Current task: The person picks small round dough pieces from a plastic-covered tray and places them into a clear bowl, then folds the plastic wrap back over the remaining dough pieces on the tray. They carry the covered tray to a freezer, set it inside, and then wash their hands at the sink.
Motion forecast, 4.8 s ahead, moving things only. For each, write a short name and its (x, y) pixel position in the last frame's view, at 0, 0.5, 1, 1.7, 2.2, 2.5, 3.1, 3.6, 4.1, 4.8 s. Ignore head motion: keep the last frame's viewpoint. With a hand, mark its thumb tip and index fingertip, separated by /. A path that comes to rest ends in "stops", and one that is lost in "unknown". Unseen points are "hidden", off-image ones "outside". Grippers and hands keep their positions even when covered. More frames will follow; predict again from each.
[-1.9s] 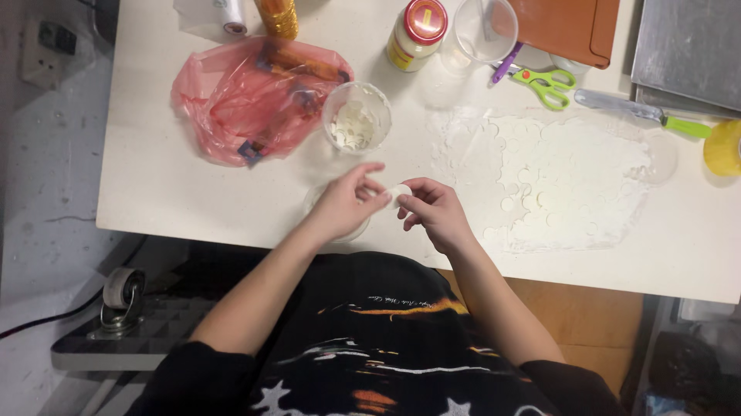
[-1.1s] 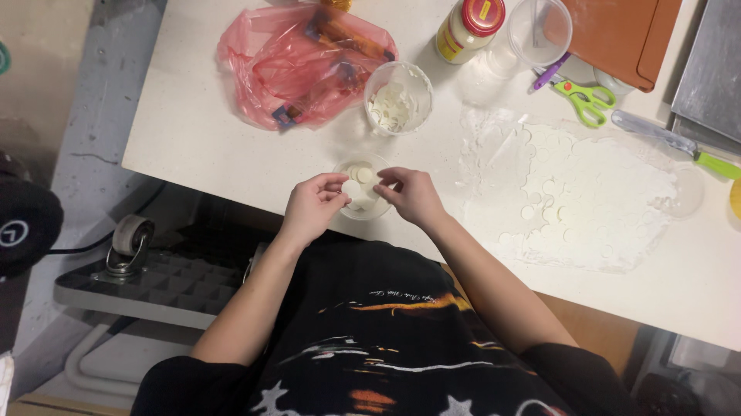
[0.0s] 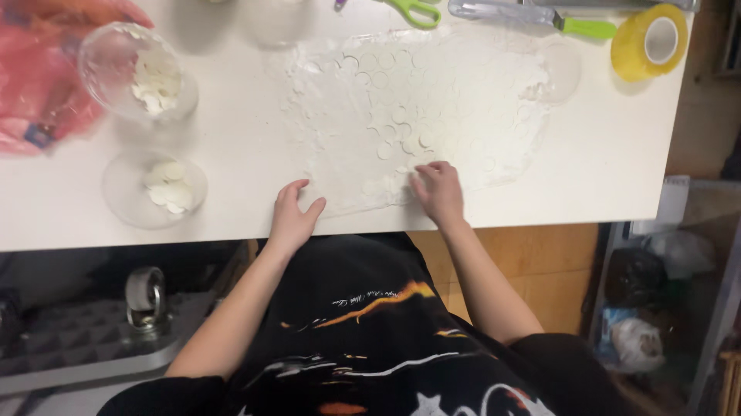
small round white dough piece: hidden hidden hidden (393, 130) (124, 198) hidden hidden hidden hidden hidden
small round white dough piece: hidden (452, 142) (469, 117) (439, 128) (152, 188) hidden hidden hidden hidden hidden
left hand: (322, 201)/(304, 181) (376, 186)/(351, 162) (444, 145)/(446, 123) (386, 130)/(387, 127) (111, 197)/(111, 188) (58, 189)/(51, 173) (285, 204)/(256, 182) (364, 185)/(357, 186) (355, 156)/(333, 152) (384, 114)/(378, 121)
right hand: (415, 182)/(419, 170) (447, 154)/(453, 134) (473, 123)/(474, 118) (453, 121)/(446, 123) (155, 178)/(157, 177) (187, 155)/(185, 141) (420, 184)/(424, 178) (427, 176)/(425, 169) (432, 168)/(428, 161) (407, 120)/(401, 114)

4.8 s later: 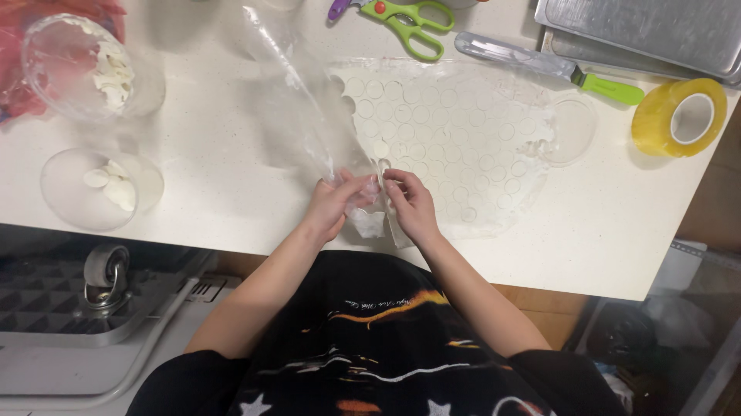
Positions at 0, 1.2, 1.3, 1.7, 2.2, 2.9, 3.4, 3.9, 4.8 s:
clear plastic sheet with white dough layer: (417, 144) (417, 145) (417, 145) (418, 146) (416, 142) (423, 132) (400, 147) (386, 144) (396, 174)
small round white dough piece: hidden hidden hidden (378, 171) (382, 157) (105, 182) hidden hidden hidden
left hand: (363, 178)/(356, 183) (352, 189)/(359, 180) (350, 188)/(352, 183) (346, 190)/(344, 185) (345, 187)/(350, 181) (260, 172)/(272, 149) (265, 151)/(262, 136) (258, 86)/(241, 53) (291, 80)/(295, 90)
right hand: (387, 185)/(384, 173) (385, 196)/(376, 168) (381, 197)/(372, 169) (385, 191)/(383, 178) (392, 155)/(394, 147) (110, 185)/(107, 173) (378, 195)/(378, 191) (376, 158)/(375, 152) (322, 117)/(320, 111)

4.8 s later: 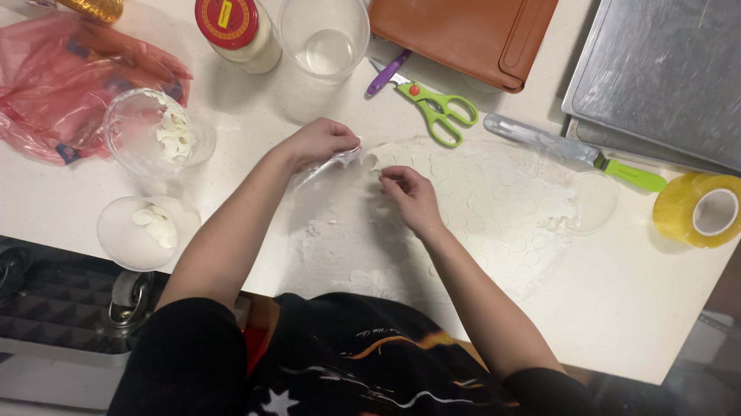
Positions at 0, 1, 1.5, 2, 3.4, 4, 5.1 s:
clear plastic sheet with white dough layer: (434, 225) (444, 221) (452, 224) (443, 223) (447, 221) (455, 223) (461, 224)
small round white dough piece: hidden (398, 172) (418, 184) (393, 156) hidden hidden hidden
cluster of white dough rounds: hidden hidden hidden hidden hidden (458, 229) (443, 229)
left hand: (359, 144)/(360, 152) (377, 162)/(368, 168) (398, 174)/(388, 181) (380, 154)/(384, 157) (411, 186)/(406, 193) (448, 224)/(441, 230) (441, 199)/(432, 202)
right hand: (384, 180)/(382, 173) (405, 176)/(408, 169) (422, 183)/(420, 188) (388, 162)/(391, 156) (450, 209)/(439, 200) (452, 220)/(441, 209) (465, 212)/(443, 205)

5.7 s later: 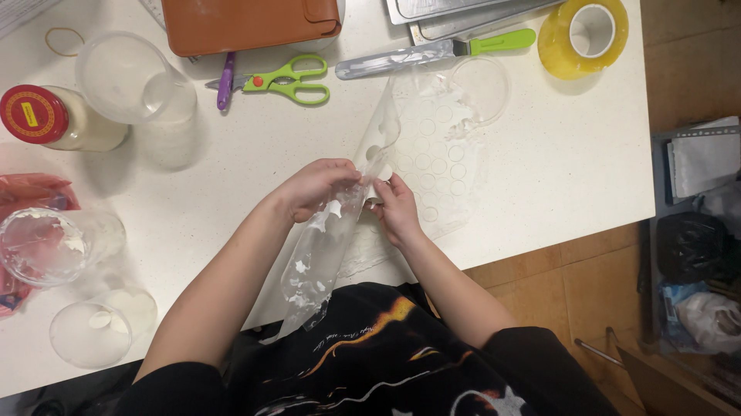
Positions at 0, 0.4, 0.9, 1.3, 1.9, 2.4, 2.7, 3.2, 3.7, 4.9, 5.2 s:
clear plastic sheet with white dough layer: (384, 185) (386, 181) (386, 177) (339, 184) stops
cluster of white dough rounds: (380, 183) (380, 181) (377, 176) (369, 185) (266, 233) (149, 266) (116, 262) (95, 306) (121, 293) (121, 313) (140, 316)
white dough scrap: hidden hidden hidden hidden hidden (122, 263) (52, 267) (36, 323) (35, 264) hidden hidden
left hand: (357, 174)/(356, 183) (362, 179)/(361, 188) (342, 173)/(344, 183) (259, 154)/(241, 131) (231, 248)/(235, 246) (105, 272)/(119, 267) (42, 273)/(52, 271) (16, 332)/(26, 327) (27, 271)/(39, 268) (82, 308)/(88, 297) (99, 313)/(104, 311)
right hand: (378, 181)/(371, 174) (370, 182)/(372, 171) (375, 182)/(382, 171) (368, 188)/(371, 176) (265, 220)/(259, 220) (157, 247)/(152, 250) (110, 250)/(106, 252) (84, 297)/(85, 302) (112, 285)/(115, 287) (99, 301)/(109, 301) (113, 309)/(124, 303)

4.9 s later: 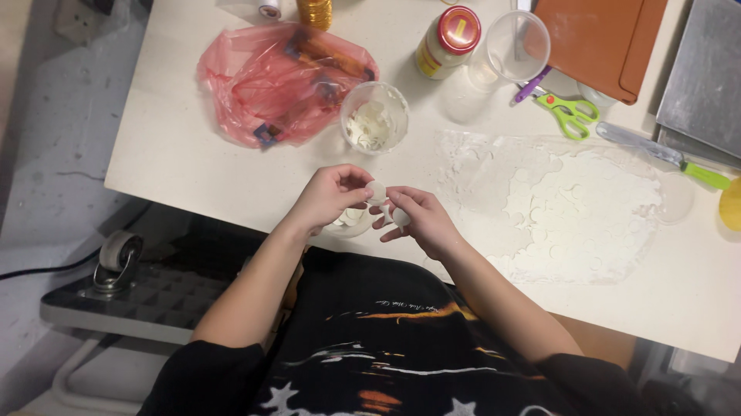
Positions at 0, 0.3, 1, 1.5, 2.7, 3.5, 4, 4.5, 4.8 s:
cluster of white dough rounds: (394, 211) (398, 222) (413, 217) (401, 151) (397, 121) hidden hidden hidden hidden
left hand: (371, 190)/(372, 184) (351, 200)/(348, 200) (340, 200)/(341, 200) (378, 146)/(372, 127) (394, 131)/(392, 121) (339, 192)/(335, 190) (365, 228)/(368, 217) (475, 262)/(473, 241) (482, 270)/(476, 253)
right hand: (396, 192)/(379, 196) (392, 204)/(379, 204) (412, 200)/(396, 199) (419, 119)/(390, 122) (409, 89)/(390, 91) (412, 108)/(407, 91) (545, 269)/(542, 261) (525, 223)/(538, 203) (528, 223)/(534, 207)

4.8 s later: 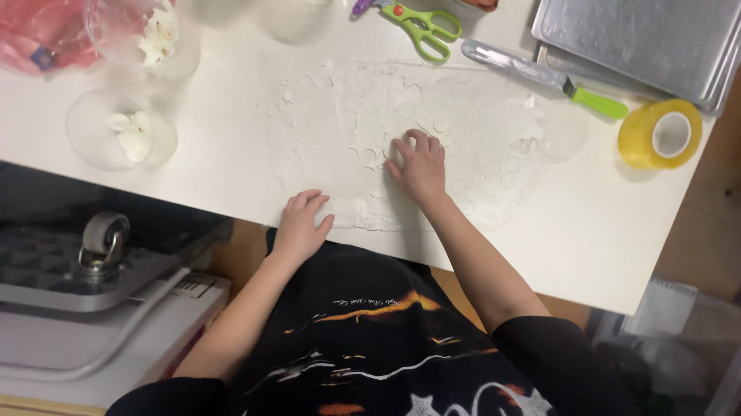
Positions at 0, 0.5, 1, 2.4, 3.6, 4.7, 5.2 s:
clear plastic sheet with white dough layer: (408, 144) (408, 144) (408, 144) (408, 144) (404, 146) (440, 153) (448, 154)
small round white dough piece: hidden (396, 152) (384, 138) hidden hidden hidden hidden
left hand: (330, 217)/(325, 199) (329, 214)/(324, 198) (318, 204)/(312, 189) unknown
right hand: (390, 166)/(396, 146) (391, 160)/(397, 147) (382, 138)/(393, 137) (373, 191)/(376, 185) (413, 175)/(414, 170) (443, 155)/(408, 148) (413, 167)/(406, 158)

